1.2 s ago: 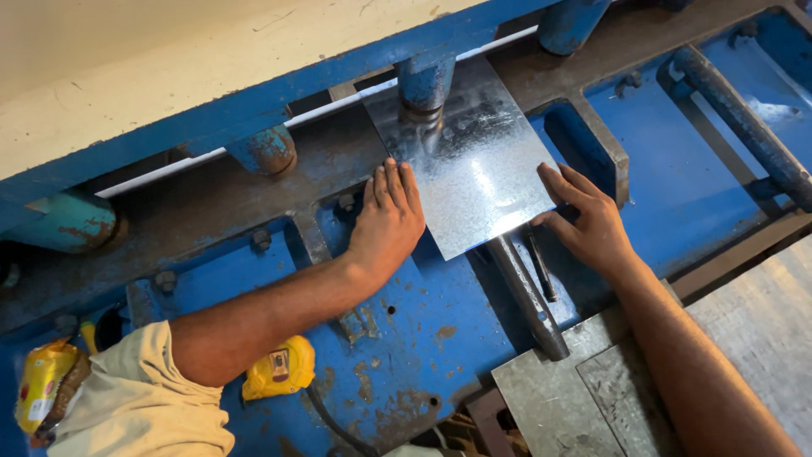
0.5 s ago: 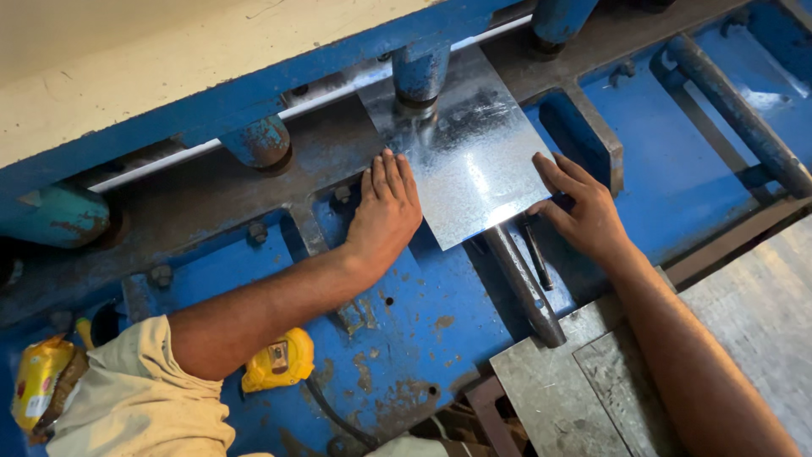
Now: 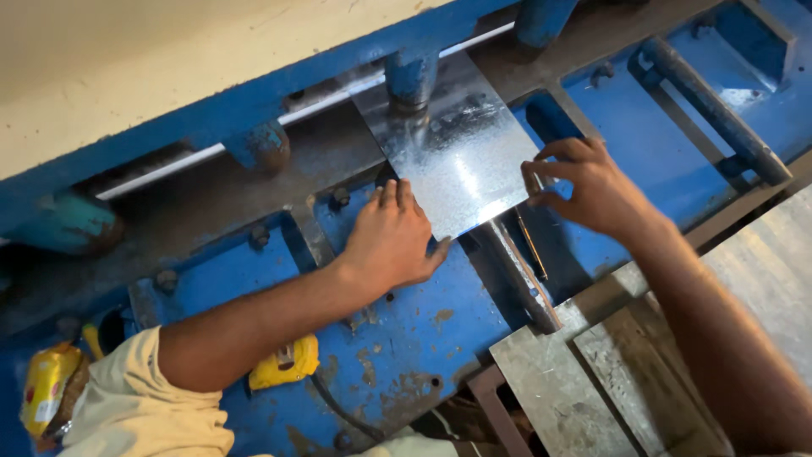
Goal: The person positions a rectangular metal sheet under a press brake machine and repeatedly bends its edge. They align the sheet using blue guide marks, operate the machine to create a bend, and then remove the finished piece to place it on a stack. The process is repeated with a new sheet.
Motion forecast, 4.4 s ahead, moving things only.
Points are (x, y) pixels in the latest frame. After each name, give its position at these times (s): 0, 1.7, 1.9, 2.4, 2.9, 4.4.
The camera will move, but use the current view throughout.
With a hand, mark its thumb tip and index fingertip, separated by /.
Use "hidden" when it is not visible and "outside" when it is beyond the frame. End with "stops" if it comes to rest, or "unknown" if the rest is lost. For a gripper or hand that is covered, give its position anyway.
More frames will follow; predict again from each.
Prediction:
long galvanized metal sheet with blue marks: hidden outside outside outside outside (773, 446)
right hand: (532, 204)/(524, 172) outside outside outside outside outside/(779, 396)

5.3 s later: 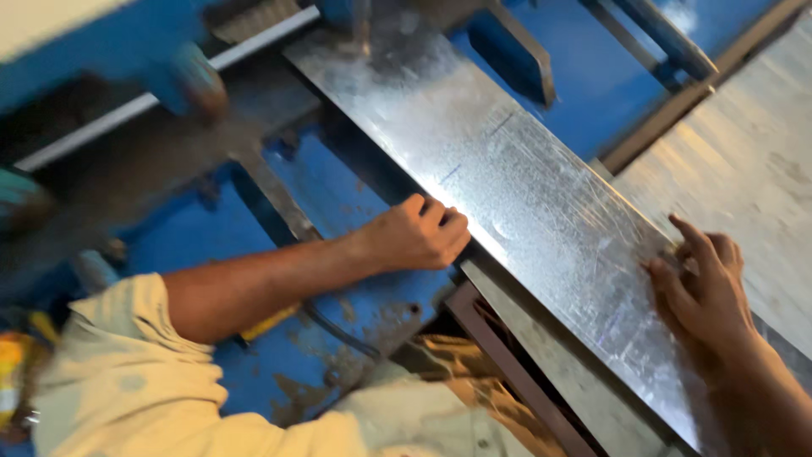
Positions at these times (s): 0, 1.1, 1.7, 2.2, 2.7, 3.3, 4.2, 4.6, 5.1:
long galvanized metal sheet with blue marks: (539, 222) (465, 169) stops
left hand: (445, 222)/(437, 220) (401, 185)/(408, 161) (338, 129)/(343, 91) (334, 126)/(330, 86) stops
right hand: (655, 265)/(672, 216) (553, 182)/(547, 147) (516, 155)/(511, 120) (513, 156)/(507, 117) (510, 155)/(507, 119) (510, 150)/(503, 118) stops

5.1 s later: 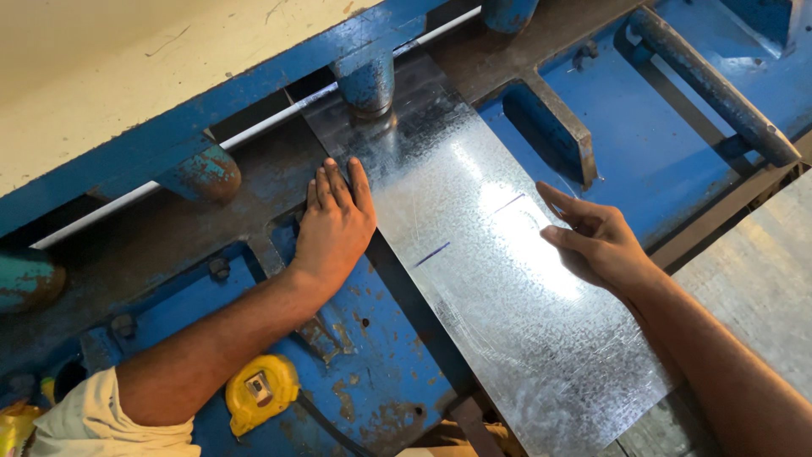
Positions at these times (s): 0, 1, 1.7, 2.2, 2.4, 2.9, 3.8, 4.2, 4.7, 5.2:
long galvanized metal sheet with blue marks: (488, 254) (487, 254) (484, 250) (482, 256) (483, 259) (485, 254) (482, 252) (470, 232) (434, 191) (424, 171)
left hand: (350, 194)/(348, 159) (349, 195)/(347, 158) (346, 196)/(347, 159) (347, 195)/(345, 159) (348, 201)/(344, 167) (350, 209)/(353, 175) (350, 206)/(351, 176) (376, 213)/(381, 188) (377, 213)/(372, 197) (361, 199)/(355, 167)
right hand: (548, 229)/(543, 188) (548, 230)/(546, 190) (549, 233)/(544, 191) (543, 231)/(544, 193) (546, 236)/(541, 196) (546, 232)/(542, 192) (544, 247)/(542, 184) (522, 195)/(536, 139) (539, 288)/(536, 174) (520, 232)/(524, 173)

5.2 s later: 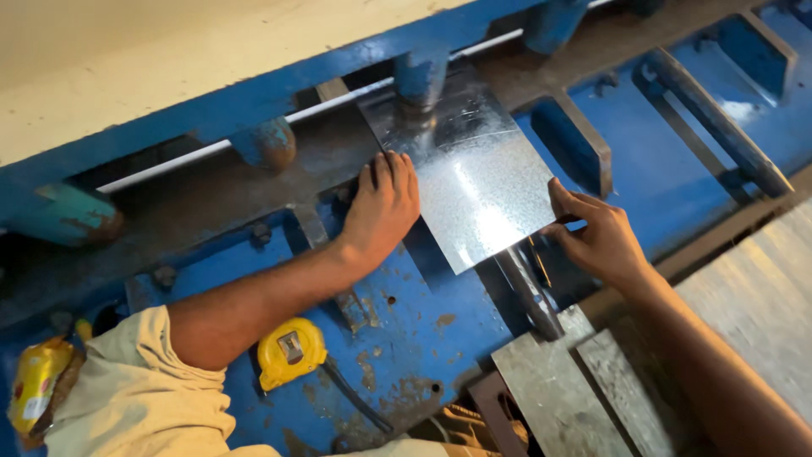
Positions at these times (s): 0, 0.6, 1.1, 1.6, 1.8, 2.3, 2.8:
long galvanized metal sheet with blue marks: (462, 165) (453, 152) stops
right hand: (544, 229)/(553, 175) (536, 202)/(535, 156) (538, 203)/(535, 158) stops

